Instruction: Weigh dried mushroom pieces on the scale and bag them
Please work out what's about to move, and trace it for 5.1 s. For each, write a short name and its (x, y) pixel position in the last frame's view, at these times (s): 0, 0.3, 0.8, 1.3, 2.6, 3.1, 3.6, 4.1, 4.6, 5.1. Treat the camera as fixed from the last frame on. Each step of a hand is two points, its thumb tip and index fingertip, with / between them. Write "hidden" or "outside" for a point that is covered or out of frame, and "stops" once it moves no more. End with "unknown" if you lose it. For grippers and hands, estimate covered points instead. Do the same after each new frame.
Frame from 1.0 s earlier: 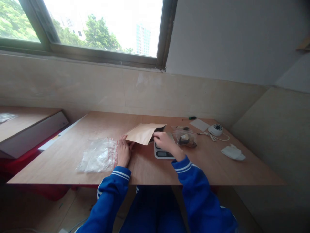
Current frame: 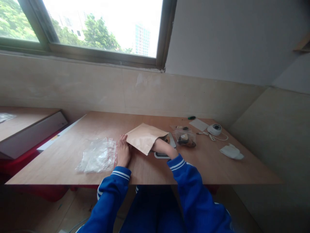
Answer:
brown paper pouch with red label: (145, 138) (142, 134) (141, 130) (141, 129) (145, 138) (143, 136) (144, 136) (144, 137) (142, 130) (140, 129)
bunch of dried mushroom pieces: hidden (158, 135) (164, 137) stops
right hand: (145, 143)/(144, 141) (156, 138)/(153, 133) (160, 138)/(161, 136) (163, 133)/(160, 132) unknown

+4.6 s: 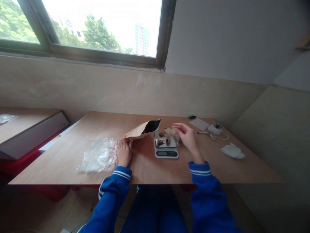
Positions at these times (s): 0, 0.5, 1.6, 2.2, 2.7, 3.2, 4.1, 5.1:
brown paper pouch with red label: (142, 130) (140, 129) (145, 134) (147, 138) (145, 135) (141, 128) (136, 126) (136, 125)
right hand: (175, 129)/(172, 126) (176, 141)/(174, 139) (154, 140)/(152, 144) unknown

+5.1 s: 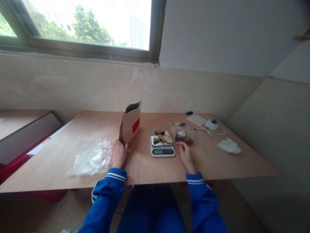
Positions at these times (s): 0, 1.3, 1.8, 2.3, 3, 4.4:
brown paper pouch with red label: (130, 124) (142, 132) (144, 136) (143, 135) (130, 124) (131, 124)
left hand: (128, 141)/(122, 141) (124, 144)/(125, 138) (123, 145)/(125, 138) (123, 145)/(125, 138) (127, 142)/(123, 142) (127, 142)/(122, 142)
right hand: (180, 145)/(177, 144) (151, 133)/(150, 139) unknown

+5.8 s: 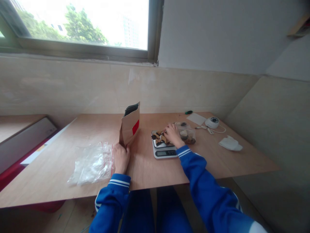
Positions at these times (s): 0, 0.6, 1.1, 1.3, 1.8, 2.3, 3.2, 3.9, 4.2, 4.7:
small dark mushroom piece: hidden (182, 139) (185, 150) (185, 150) (168, 130) hidden hidden hidden hidden hidden
tan dried mushroom piece: hidden hidden hidden hidden hidden hidden (187, 147) (188, 148) (191, 149) (193, 152)
left hand: (128, 145)/(123, 145) (127, 145)/(123, 144) (128, 145)/(123, 145) (128, 145)/(123, 145) (128, 145)/(122, 144) (128, 145)/(123, 144) (129, 144)/(123, 145) (126, 145)/(117, 141) (111, 156)/(108, 151) (105, 161)/(103, 163)
right hand: (165, 132)/(164, 132) (184, 137)/(183, 136) (188, 150)/(185, 149) (188, 150)/(185, 149) (170, 129)/(168, 129) (160, 131)/(160, 130) (188, 149)/(188, 147) (189, 150)/(188, 148) (192, 151)/(191, 149) (195, 152)/(191, 149)

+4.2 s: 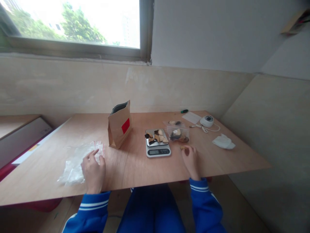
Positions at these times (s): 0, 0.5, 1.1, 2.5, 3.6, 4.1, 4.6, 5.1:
clear zip bag with red seal: (90, 159) (86, 164) (147, 168) (139, 148) stops
bunch of dried mushroom pieces: (156, 137) (156, 137) (156, 137) (155, 136) (155, 137) (146, 136) (152, 138) (152, 137)
left hand: (102, 156)/(99, 151) (95, 160)/(94, 162) (142, 172)/(143, 171) (131, 148)/(133, 149) stops
right hand: (184, 150)/(183, 148) (186, 151)/(183, 148) (147, 170)/(146, 173) (160, 140)/(158, 132) (162, 136)/(157, 130) (144, 141)/(142, 133) (150, 140)/(150, 133) (154, 141)/(153, 136)

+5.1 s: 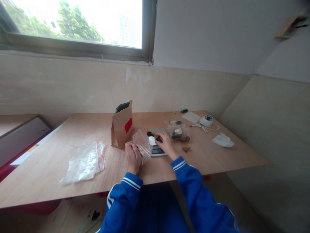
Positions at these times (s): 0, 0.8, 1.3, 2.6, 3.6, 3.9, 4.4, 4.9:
clear zip bag with red seal: (142, 146) (142, 151) (142, 152) (142, 148) (141, 147) (150, 147) (153, 150) (156, 154)
bunch of dried mushroom pieces: (154, 137) (142, 142) (141, 151) (142, 150) (141, 150) (154, 151) (154, 154) (157, 157)
left hand: (133, 145)/(135, 146) (133, 145)/(136, 146) (133, 145)/(135, 146) (133, 145)/(134, 146) (132, 146)/(133, 146) (131, 146)/(133, 145) (136, 145)/(138, 146) (142, 146)/(142, 148)
right hand: (157, 140)/(155, 136) (145, 143)/(136, 139) (143, 140)/(137, 136) (151, 139)/(146, 135) (149, 151)/(152, 145) (160, 145)/(157, 142) (164, 143)/(162, 140) (172, 146)/(170, 146)

